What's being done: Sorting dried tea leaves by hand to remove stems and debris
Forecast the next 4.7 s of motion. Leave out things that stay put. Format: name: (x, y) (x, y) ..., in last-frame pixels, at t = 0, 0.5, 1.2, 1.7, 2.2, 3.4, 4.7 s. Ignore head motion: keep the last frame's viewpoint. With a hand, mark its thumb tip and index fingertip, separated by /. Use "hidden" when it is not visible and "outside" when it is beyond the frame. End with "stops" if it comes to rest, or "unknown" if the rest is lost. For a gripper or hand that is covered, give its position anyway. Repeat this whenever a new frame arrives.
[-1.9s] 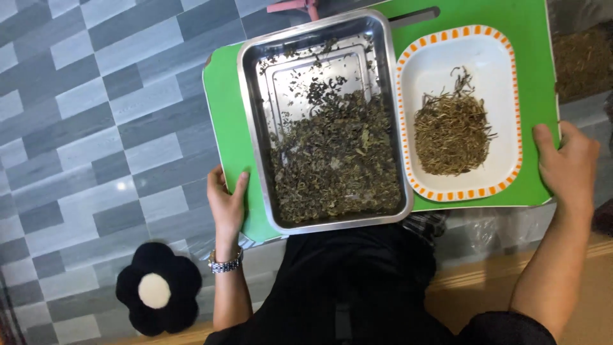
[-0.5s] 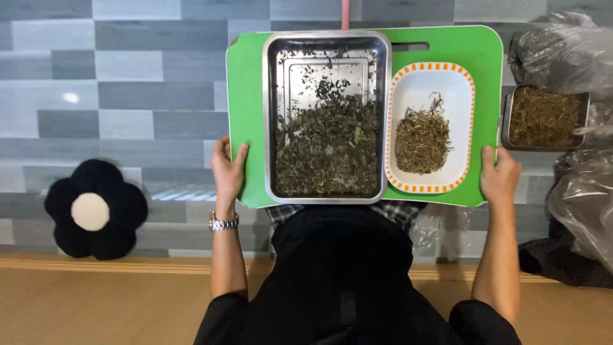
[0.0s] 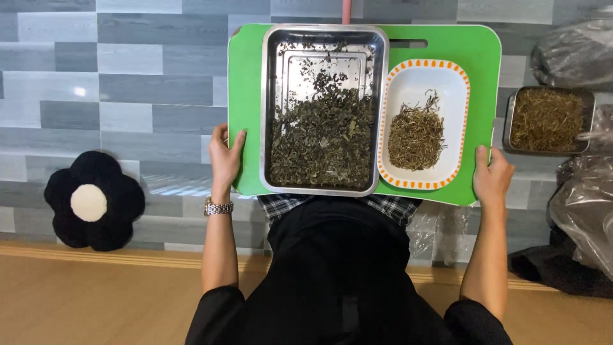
green lap table: (362, 113) (367, 108) (329, 101) hidden hidden (375, 132) (375, 132)
steel tray of tea leaves: (324, 110) (328, 104) (300, 99) hidden hidden (343, 124) (346, 127)
white dish with orange-patterned rim: (423, 125) (429, 120) (397, 109) hidden hidden (439, 130) (440, 130)
left hand: (244, 132)/(233, 122) (269, 128)/(262, 115) (300, 118)/(299, 102) (272, 109)/(264, 102) (324, 175)/(319, 162) (345, 181)/(329, 152) (358, 199)/(350, 172)
right hand: (481, 148)/(483, 150) (486, 145)/(484, 152) (451, 130)/(452, 138) unknown

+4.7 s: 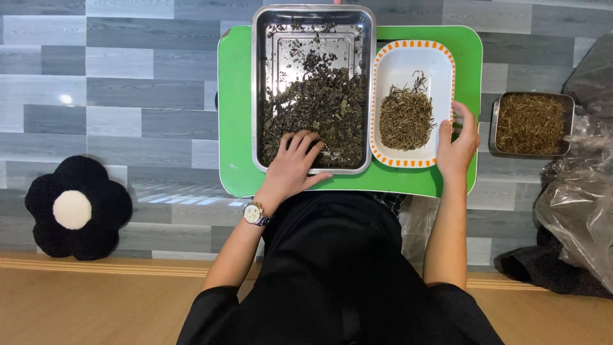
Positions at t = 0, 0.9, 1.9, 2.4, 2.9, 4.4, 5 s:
left hand: (331, 174)/(322, 146) (331, 144)/(335, 125) (310, 115)/(310, 108) (302, 112)/(305, 103) (312, 136)/(304, 120) (307, 129)/(305, 121) (321, 133)/(318, 107)
right hand: (447, 121)/(454, 103) (349, 156)/(351, 124) (348, 111)/(349, 108) (351, 113)/(351, 108) (337, 122)/(339, 112) (329, 129)/(330, 126) (416, 130)/(419, 126)

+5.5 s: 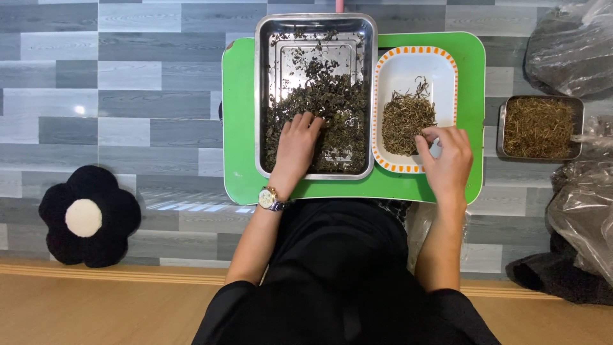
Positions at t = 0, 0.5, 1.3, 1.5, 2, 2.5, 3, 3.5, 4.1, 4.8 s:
left hand: (317, 132)/(319, 125) (331, 114)/(333, 88) (314, 90)/(324, 69) (311, 94)/(313, 87) (328, 114)/(326, 101) (358, 123)/(364, 85) (340, 97)/(340, 84) (347, 87)/(348, 82) (348, 95)/(349, 93) (335, 112)/(335, 105)
right hand: (419, 139)/(425, 133) (412, 140)/(416, 136) (410, 141)/(413, 135) (408, 141)/(412, 136) (405, 142)/(409, 138) (404, 143)/(407, 138) (404, 142)/(408, 139) (406, 145)/(409, 137) (402, 145)/(407, 141) (378, 140)/(381, 135)

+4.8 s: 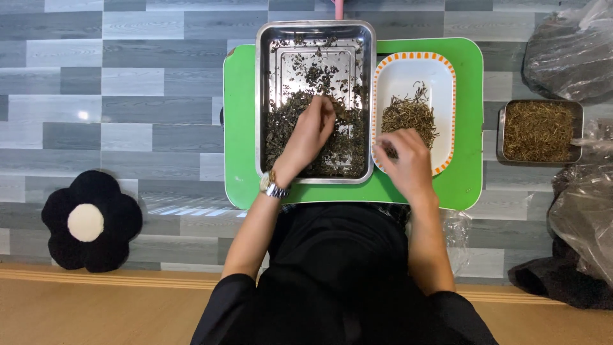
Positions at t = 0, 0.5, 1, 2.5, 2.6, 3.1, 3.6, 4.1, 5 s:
small tea stem: (326, 99) (329, 136) (331, 133) (339, 146) (353, 142) hidden hidden hidden hidden
left hand: (332, 117)/(332, 110) (329, 140)/(327, 134) (328, 136)/(323, 130) (335, 150)/(337, 148) (333, 150)/(334, 149) (337, 143)/(334, 132) (333, 137)/(333, 129) (329, 138)/(338, 129) (334, 145)/(337, 145)
right hand: (374, 145)/(378, 140) (334, 139)/(336, 137) (338, 131)/(336, 135) (344, 145)/(345, 146) (357, 140)/(358, 142) (419, 126)/(424, 143) (411, 128)/(415, 139) (397, 134)/(400, 140) (345, 146)/(345, 143)

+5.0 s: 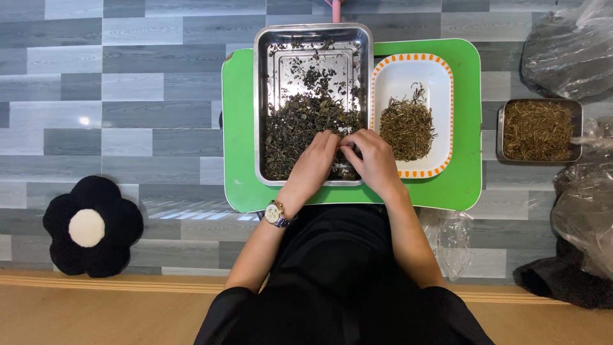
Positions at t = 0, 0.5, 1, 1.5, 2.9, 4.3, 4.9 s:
small tea stem: (340, 143) (341, 139) (338, 138) (344, 142) (404, 146) hidden hidden
left hand: (332, 148)/(336, 147) (338, 144)/(337, 143) (333, 140)/(333, 140) (330, 143)/(330, 141) (352, 125)/(351, 125) (309, 117)/(306, 112) (312, 156)/(314, 118)
right hand: (344, 148)/(344, 145) (348, 141)/(344, 139) (343, 142)/(343, 137) (346, 145)/(348, 142) (405, 150)/(407, 147) (346, 148)/(340, 129) (327, 159)/(316, 108)

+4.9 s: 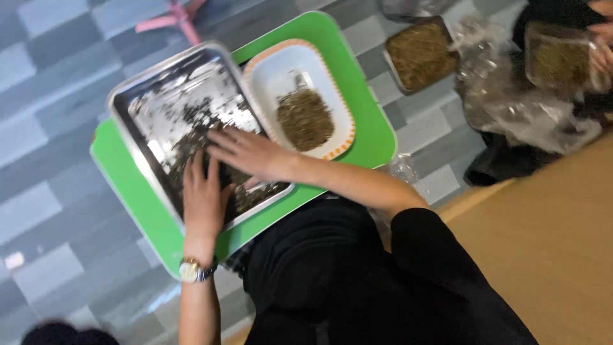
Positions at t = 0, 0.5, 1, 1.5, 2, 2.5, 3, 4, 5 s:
left hand: (235, 190)/(216, 155) (226, 203)/(195, 175) (206, 204)/(202, 180) (208, 189)/(202, 179) (229, 191)/(217, 169) (224, 183)/(218, 176) (217, 186)/(217, 177) (228, 190)/(219, 182) (226, 188)/(209, 177)
right hand: (252, 184)/(210, 147) (242, 164)/(229, 158) (239, 178)/(225, 170) (233, 171)/(224, 163) (243, 180)/(229, 166) (246, 167)/(238, 164) (247, 175)/(236, 163) (243, 152)/(241, 144) (220, 152)/(220, 148)

